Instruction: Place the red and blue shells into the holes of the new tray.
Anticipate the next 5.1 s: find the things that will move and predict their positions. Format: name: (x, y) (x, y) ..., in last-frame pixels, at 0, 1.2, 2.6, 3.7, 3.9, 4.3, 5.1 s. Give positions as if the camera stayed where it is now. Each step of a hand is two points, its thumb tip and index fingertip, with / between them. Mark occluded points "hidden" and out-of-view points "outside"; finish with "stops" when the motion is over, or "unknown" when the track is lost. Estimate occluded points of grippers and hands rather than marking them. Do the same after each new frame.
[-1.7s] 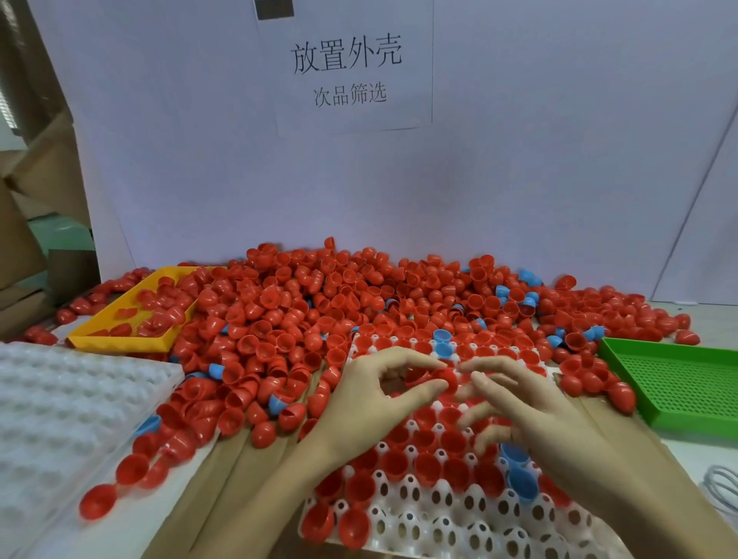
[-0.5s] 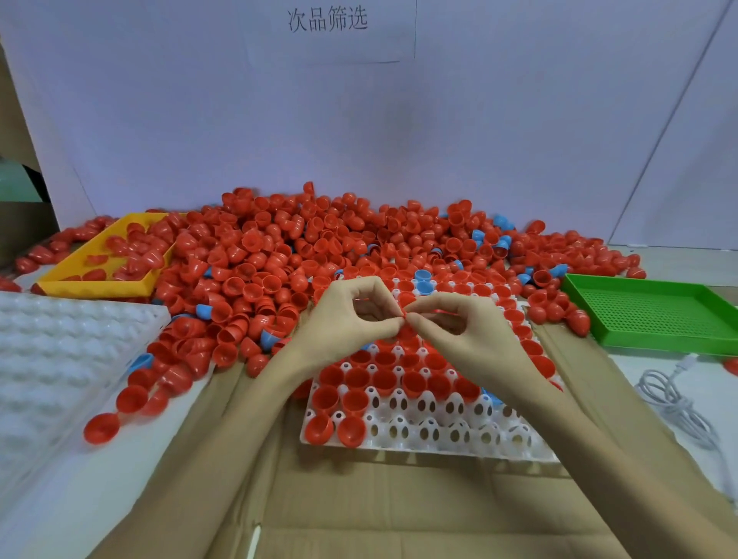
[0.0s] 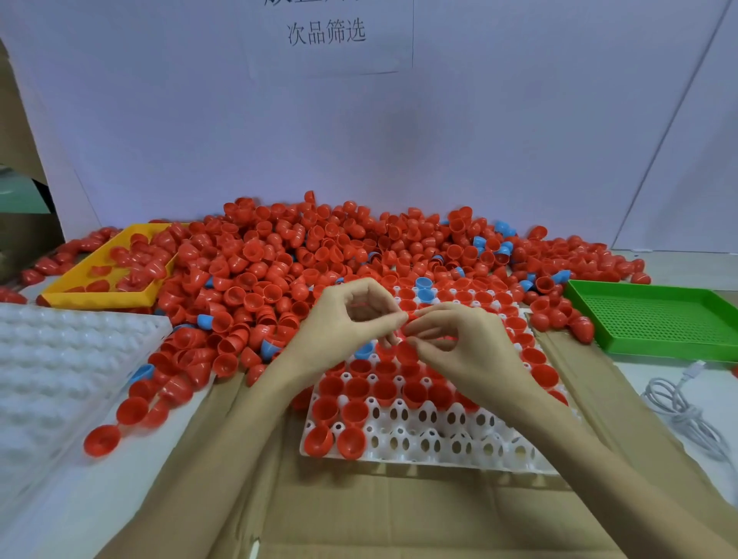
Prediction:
red hinged plastic shell: (407, 338) (382, 428) stops
red hinged plastic shell: hidden hidden hidden (425, 312) (426, 306) (421, 321) (426, 346)
left hand: (403, 317)/(395, 315) (334, 273)/(329, 273) (403, 237)/(417, 216) (421, 318)/(425, 291) (421, 312)/(416, 285) (411, 292)/(416, 321) (308, 263)/(345, 300)
right hand: (413, 341)/(406, 331) (397, 369)/(401, 367) (505, 273)/(497, 289) (440, 326)/(435, 294) (446, 309)/(437, 303) (438, 316)/(433, 296) (430, 344)/(421, 336)

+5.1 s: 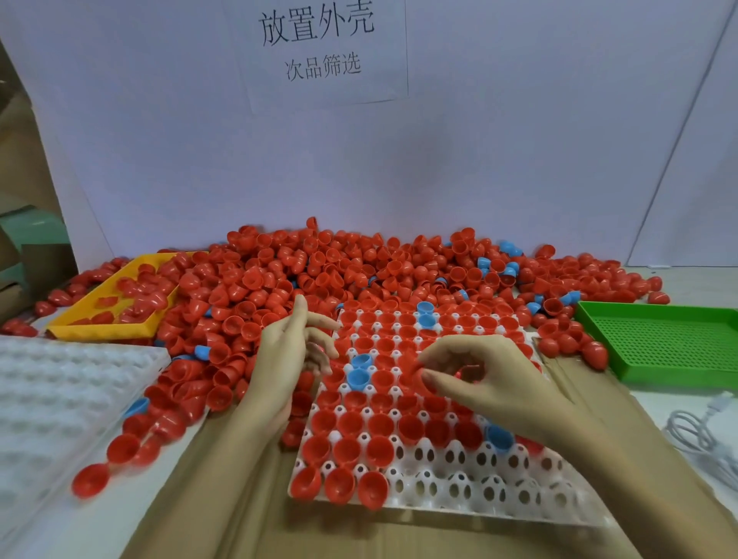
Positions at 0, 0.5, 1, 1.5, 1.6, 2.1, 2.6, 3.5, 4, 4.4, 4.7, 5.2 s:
red hinged plastic shell: (423, 378) (418, 476) (410, 479) (410, 473) stops
red hinged plastic shell: hidden hidden hidden hidden hidden hidden (382, 272) (424, 332) (430, 337) (422, 337) (430, 326) (439, 340)
left hand: (300, 294)/(339, 330) (299, 302)/(335, 338) (300, 301)/(333, 338) (313, 306)/(335, 337) (318, 307)/(335, 329) (387, 276)/(391, 262) (392, 276)/(385, 268) (410, 352)/(409, 286) (435, 352)/(426, 322) (424, 329)/(416, 340) (373, 284)/(368, 261) (425, 347)/(437, 324)
right hand: (425, 377)/(416, 369) (411, 475)/(404, 463) (398, 476)/(405, 459) (437, 339)/(436, 351) (450, 327)/(448, 342) (478, 301)/(469, 323) (475, 306)/(469, 330) (451, 343)/(444, 313) (452, 334)/(443, 321) (442, 345)/(433, 319) (441, 341)/(437, 310) (453, 330)/(443, 325)

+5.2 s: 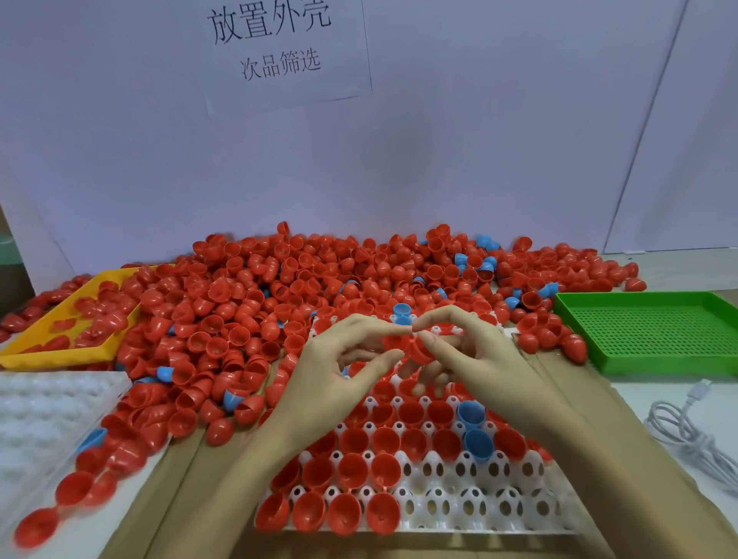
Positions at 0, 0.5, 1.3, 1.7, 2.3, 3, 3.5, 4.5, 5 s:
red hinged plastic shell: (409, 346) (401, 355) (419, 494) (422, 497) (423, 488) stops
red hinged plastic shell: hidden hidden hidden hidden hidden (355, 305) (358, 311) (375, 338) (374, 353)
left hand: (395, 354)/(407, 329) (391, 354)/(395, 319) (311, 330)/(322, 330) (330, 348)/(335, 338) (326, 345)/(331, 336) (346, 307)/(358, 294) (362, 322)/(358, 310) (368, 331)/(392, 350) (384, 345)/(408, 360)
right hand: (424, 335)/(414, 329) (417, 367)/(402, 354) (413, 493)/(405, 474) (417, 494)/(412, 479) (418, 397)/(425, 412) (442, 307)/(439, 331) (441, 316)/(437, 328) (422, 327)/(402, 322) (393, 362)/(394, 349)

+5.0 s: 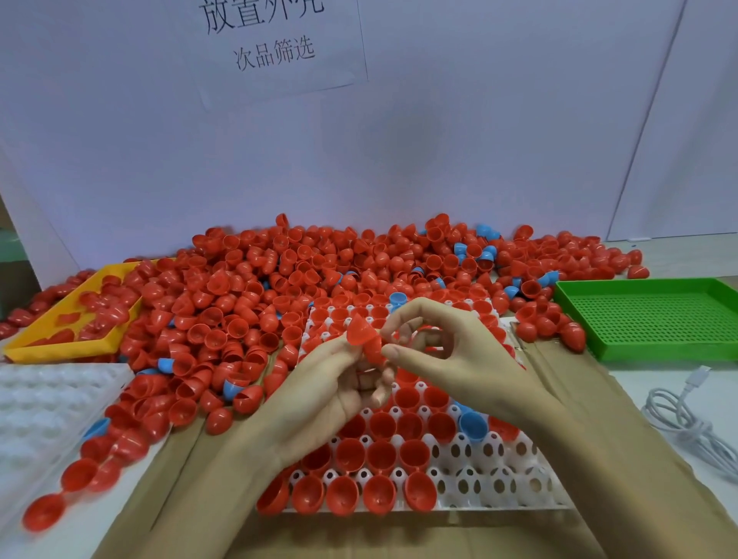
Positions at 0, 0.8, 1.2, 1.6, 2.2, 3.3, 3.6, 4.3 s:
red hinged plastic shell: (368, 342) (380, 344) (430, 326) (461, 456) (450, 484) (451, 475) stops
left hand: (377, 334)/(402, 349) (378, 345)/(403, 353) (283, 305)/(303, 317) (288, 309)/(307, 327) (289, 308)/(307, 326) (322, 331)/(326, 315) (342, 288)/(344, 279) (350, 270)/(348, 254)
right hand: (387, 350)/(388, 337) (392, 350)/(384, 339) (435, 335)/(428, 328) (470, 456)/(459, 458) (445, 475)/(447, 470) (468, 272)/(455, 309) stops

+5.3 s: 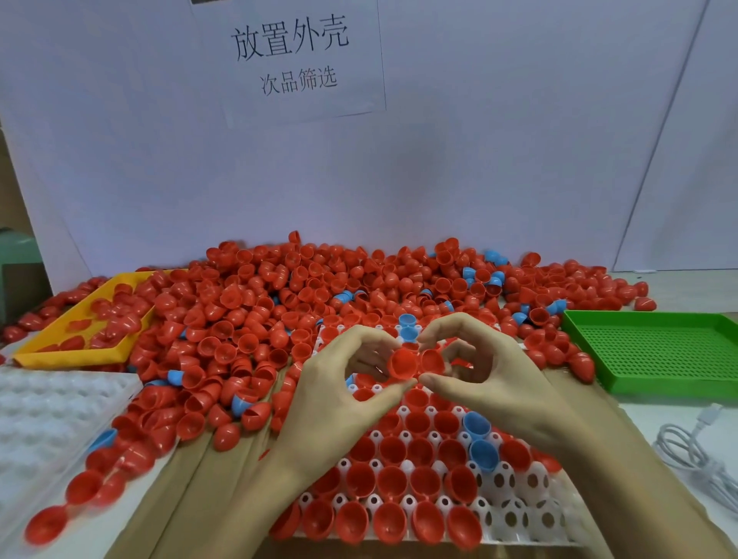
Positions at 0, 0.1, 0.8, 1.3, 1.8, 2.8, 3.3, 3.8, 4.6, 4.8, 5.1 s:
red hinged plastic shell: (416, 363) (416, 361) (410, 375) (477, 430) (501, 507) stops
left hand: (414, 380)/(402, 347) (414, 377)/(402, 345) (405, 370)/(409, 347) (330, 331)/(341, 339) (316, 331)/(330, 347) (320, 332)/(331, 346) (342, 320)/(349, 321) (337, 290)/(341, 282) (413, 371)/(409, 349) (403, 376)/(395, 344) (404, 384)/(404, 346)
right hand: (422, 382)/(423, 344) (423, 379)/(424, 343) (416, 382)/(407, 368) (483, 436)/(470, 418) (501, 509)/(494, 495) (453, 393)/(447, 393) (448, 336)/(439, 340) (465, 325)/(454, 331) (429, 378)/(417, 342) (432, 368)/(414, 345) (428, 379)/(410, 348)

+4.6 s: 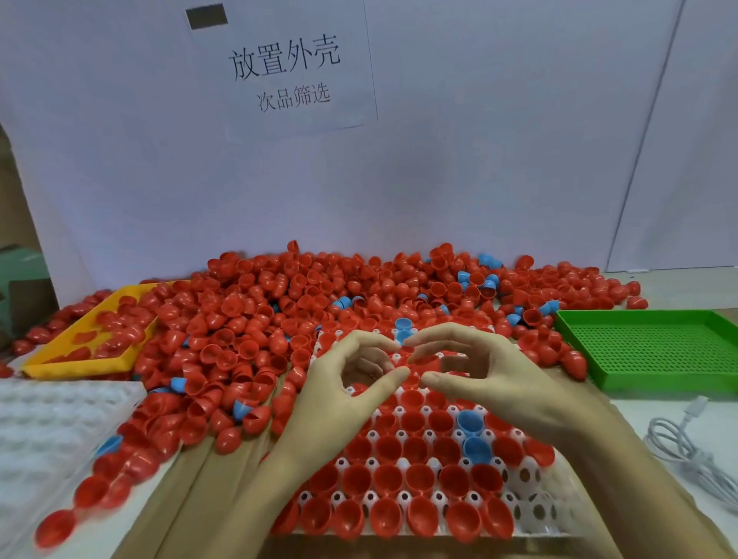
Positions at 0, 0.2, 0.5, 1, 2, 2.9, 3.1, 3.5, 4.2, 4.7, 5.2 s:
red hinged plastic shell: (399, 364) (403, 365) (403, 376) (413, 387) (403, 370) (530, 487) (531, 493) stops
red hinged plastic shell: hidden hidden hidden hidden hidden hidden hidden hidden hidden (470, 275) (442, 328)
left hand: (406, 370)/(401, 349) (396, 376)/(387, 345) (397, 383)/(396, 346) (400, 393)/(401, 345) (385, 368)/(383, 356) (342, 349)/(354, 367) (338, 347)/(349, 367) (331, 342)/(345, 365) (301, 329)/(324, 351) (300, 330)/(324, 356) (378, 368)/(381, 356)
right hand: (421, 377)/(408, 343) (423, 367)/(406, 346) (419, 377)/(403, 348) (417, 381)/(402, 354) (413, 390)/(421, 387) (537, 481)/(517, 482) (533, 484)/(514, 486) (511, 476)/(511, 466) (482, 287)/(459, 264) (485, 276)/(475, 268) (450, 340)/(446, 336)

